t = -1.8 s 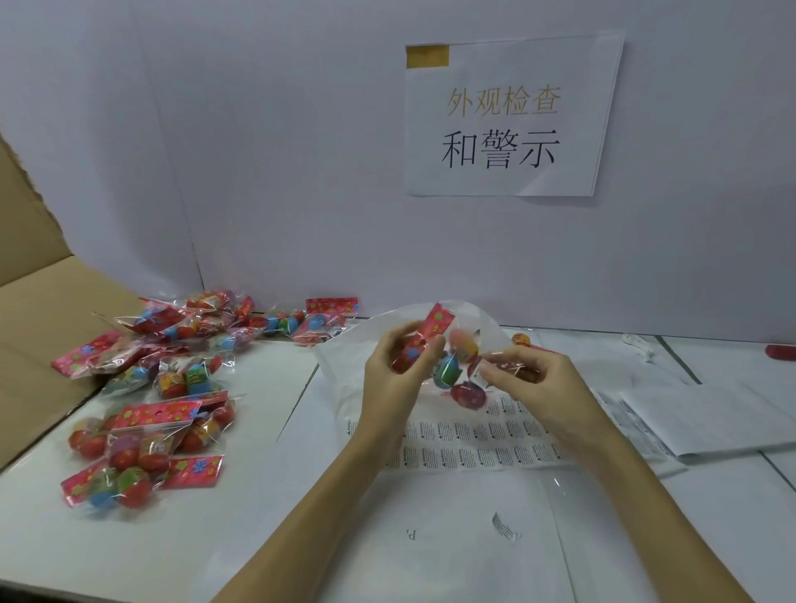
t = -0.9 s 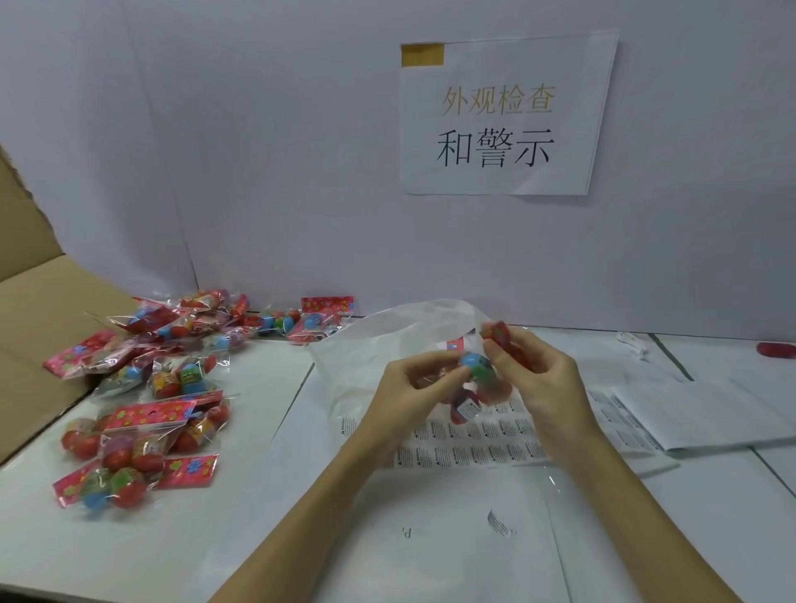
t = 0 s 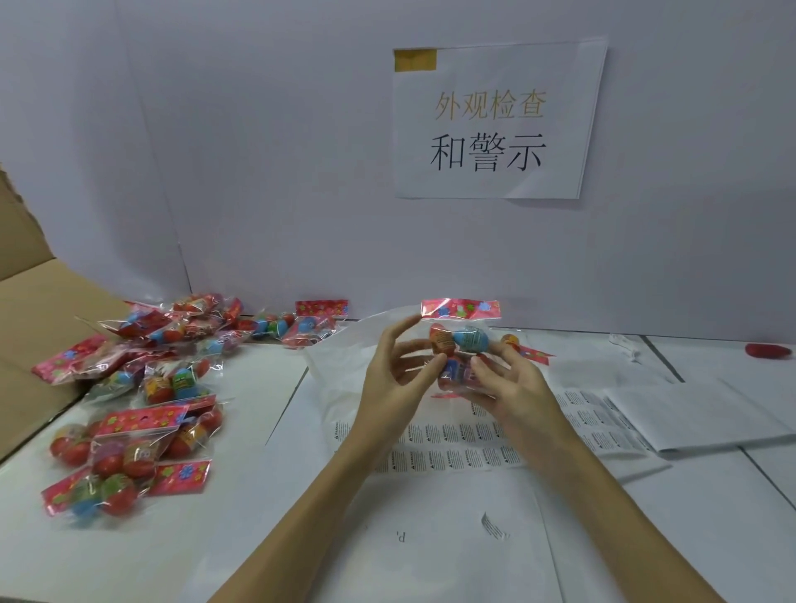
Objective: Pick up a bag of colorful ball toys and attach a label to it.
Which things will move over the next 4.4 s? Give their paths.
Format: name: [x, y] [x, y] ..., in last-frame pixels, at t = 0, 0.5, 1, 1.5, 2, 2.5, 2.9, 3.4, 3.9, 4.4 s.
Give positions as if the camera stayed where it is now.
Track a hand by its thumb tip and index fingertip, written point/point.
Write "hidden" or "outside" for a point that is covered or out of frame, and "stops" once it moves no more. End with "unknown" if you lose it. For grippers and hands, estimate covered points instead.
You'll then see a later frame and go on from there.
clear bag of colorful ball toys with red header: [459, 343] [446, 332] [691, 298] hidden hidden hidden hidden hidden hidden hidden
clear bag of red and blue ball toys with red header: [313, 323] [313, 323] [313, 323] [313, 323] [313, 323] [327, 321] [374, 272] [472, 368] [477, 379] [465, 360]
left hand: [447, 356]/[424, 315] [439, 349]/[448, 344] [418, 342]/[437, 333] [442, 365]/[454, 368] [322, 334]/[319, 321] [333, 344]/[337, 329] [383, 299]/[384, 282] [434, 355]/[434, 364] [434, 355]/[430, 373] [447, 357]/[445, 360]
right hand: [471, 360]/[468, 340] [465, 356]/[457, 340] [725, 309]/[691, 292] [575, 320]/[535, 329] [452, 403]/[434, 402] [452, 406]/[439, 414] [448, 409]/[434, 401] [491, 347]/[476, 347] [504, 357]/[494, 349] [488, 353]/[502, 328]

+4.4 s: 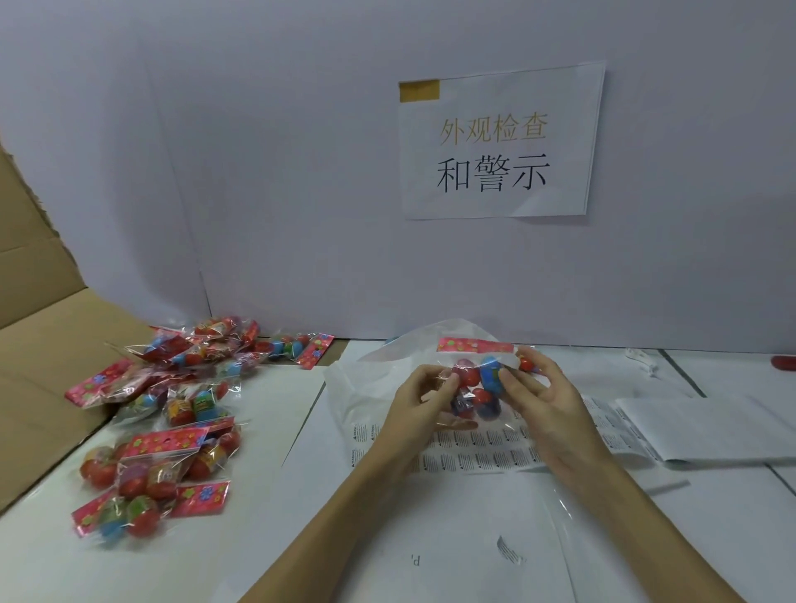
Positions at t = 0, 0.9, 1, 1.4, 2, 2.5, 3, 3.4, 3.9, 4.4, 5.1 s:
clear bag of red and blue ball toys with red header: [476, 379] [471, 358] [462, 373] [452, 364] [424, 361] [450, 369] [446, 369] [444, 368] [444, 370] [444, 369] [441, 361]
left hand: [458, 376]/[456, 379] [450, 361]/[444, 362] [460, 365]/[458, 366] [436, 356]/[460, 354] [437, 378]/[453, 375] [465, 414]/[465, 407] [453, 407]/[454, 405] [452, 408]/[453, 406] [453, 410]/[453, 407] [456, 409]/[455, 407] [470, 385]/[445, 347]
right hand: [498, 372]/[512, 346] [474, 395]/[489, 374] [459, 415]/[475, 387] [460, 410]/[461, 378] [489, 419]/[475, 385] [486, 416]/[476, 407] [500, 421]/[474, 413] [495, 416]/[476, 412] [489, 420]/[482, 404] [486, 416]/[483, 414] [496, 372]/[499, 360]

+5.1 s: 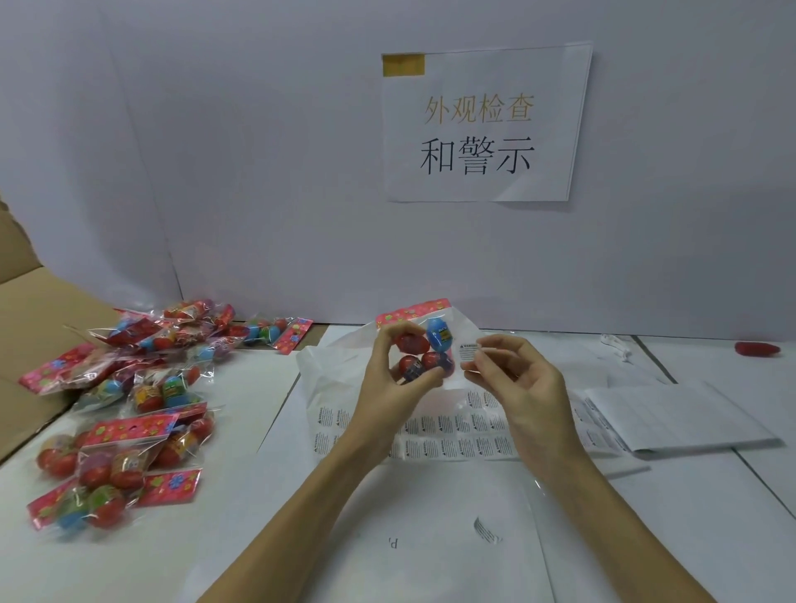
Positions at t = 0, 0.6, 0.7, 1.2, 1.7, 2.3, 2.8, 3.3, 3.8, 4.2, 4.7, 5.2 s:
clear bag of red and blue ball toys with red header: [422, 346] [424, 349] [425, 347] [426, 346] [425, 346] [437, 350] [435, 376] [418, 361] [434, 379] [433, 381] [445, 394] [439, 353]
small white printed label: [469, 353] [453, 366] [457, 365] [453, 367] [454, 367] [463, 366] [467, 378] hidden hidden hidden hidden [456, 376]
left hand: [450, 369]/[426, 331] [428, 353]/[427, 337] [429, 351]/[429, 336] [436, 349]/[432, 333] [455, 365]/[432, 334] [465, 368]/[434, 324] [404, 335]/[409, 334] [406, 329]/[419, 340] [415, 338]/[425, 343] [406, 342]/[400, 335] [429, 343]/[437, 350] [421, 346]/[400, 326]
right hand: [476, 356]/[480, 345] [463, 365]/[477, 339] [469, 364]/[483, 338] [464, 365]/[477, 338] [470, 364]/[496, 335] [461, 362]/[452, 367] [482, 354]/[462, 369] [446, 386]/[436, 349] [479, 352]/[456, 365] [467, 359]/[460, 359] [477, 358]/[468, 389] [462, 374]/[476, 318]

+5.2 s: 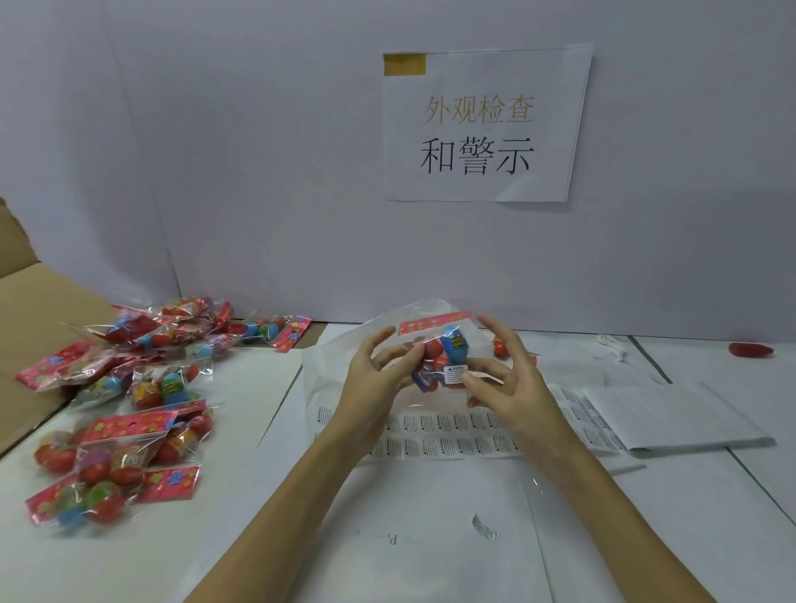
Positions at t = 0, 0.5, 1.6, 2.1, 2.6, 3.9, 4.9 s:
clear bag of red and blue ball toys with red header: [439, 352] [460, 389] [446, 351] [453, 345] outside hidden hidden
clear bag of colorful ball toys with red header: [270, 329] [270, 329] [270, 329] [270, 329] [270, 329] [267, 328] [445, 384]
left hand: [421, 345]/[400, 325] [465, 388]/[455, 352] [436, 357]/[426, 354] [442, 360]/[421, 340] [414, 341]/[423, 342] [291, 327]/[287, 324] [439, 371]/[417, 340]
right hand: [461, 373]/[476, 317] [471, 361]/[467, 347] [462, 365]/[466, 351] [480, 360]/[470, 356] outside/[768, 295] [461, 396]/[449, 413] [470, 362]/[453, 364]

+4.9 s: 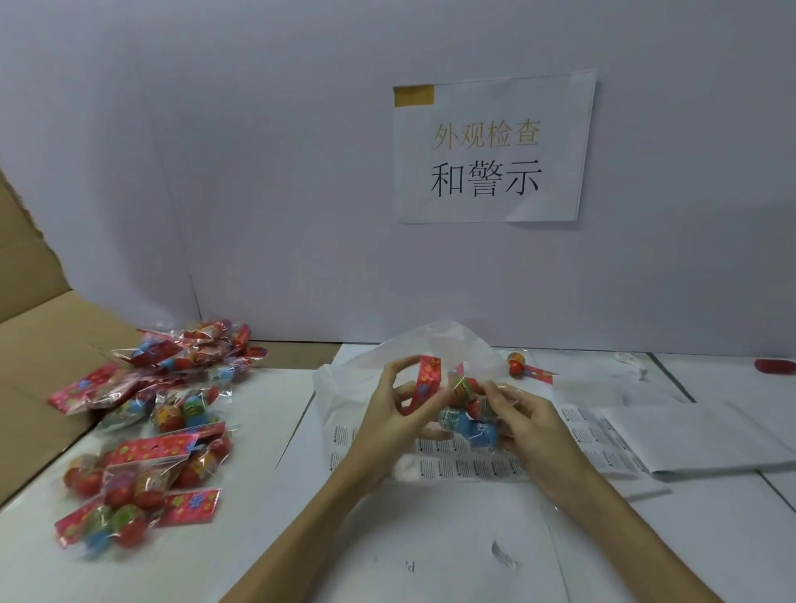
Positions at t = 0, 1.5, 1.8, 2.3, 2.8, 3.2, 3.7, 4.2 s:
clear bag of colorful ball toys with red header: [460, 404] [456, 432] [453, 436] [462, 453] [456, 425] [456, 390] [467, 410] [465, 400]
left hand: [453, 393]/[431, 361] [429, 376]/[433, 378] [428, 379]/[428, 386] [450, 391]/[453, 397] [434, 372]/[435, 380] [437, 376]/[438, 370] [429, 373]/[448, 383] [422, 367]/[434, 367]
right hand: [484, 383]/[467, 384] [492, 384]/[470, 387] [469, 400]/[469, 401] [461, 415]/[455, 408] [460, 412]/[453, 402] [459, 414]/[462, 367] [490, 380]/[474, 392] [487, 386]/[480, 383]

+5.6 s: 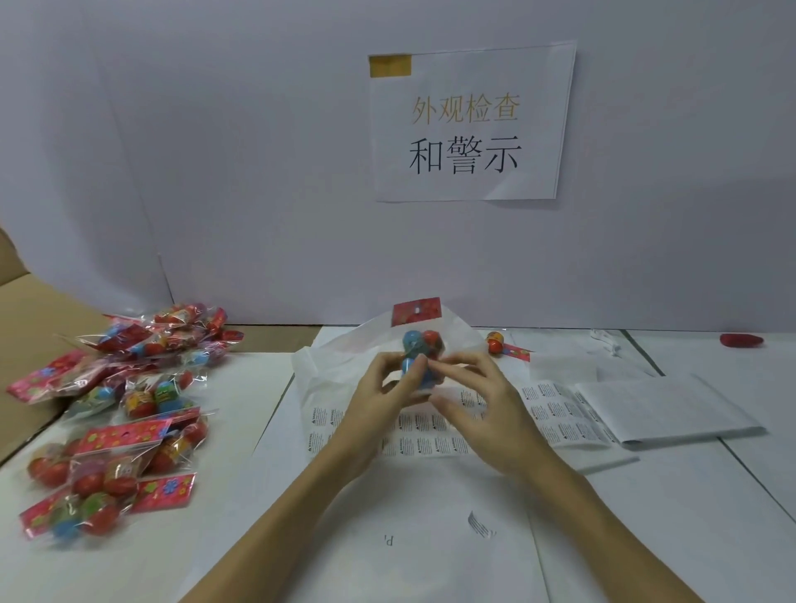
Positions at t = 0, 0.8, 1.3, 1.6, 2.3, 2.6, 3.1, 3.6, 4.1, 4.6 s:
clear bag of colorful ball toys with red header: [419, 348] [419, 365] [400, 352] [408, 350] [415, 369] stops
left hand: [421, 360]/[422, 363] [422, 362]/[418, 360] [409, 362]/[372, 309] [408, 377]/[423, 377] [423, 398]/[428, 392] stops
right hand: [432, 399]/[427, 362] [451, 385]/[441, 389] [490, 387]/[470, 359] [469, 405]/[453, 391] [475, 407]/[442, 398] [472, 398]/[446, 394] [478, 399]/[457, 408] [485, 407]/[446, 400] [487, 409]/[445, 406] [474, 405]/[449, 412]

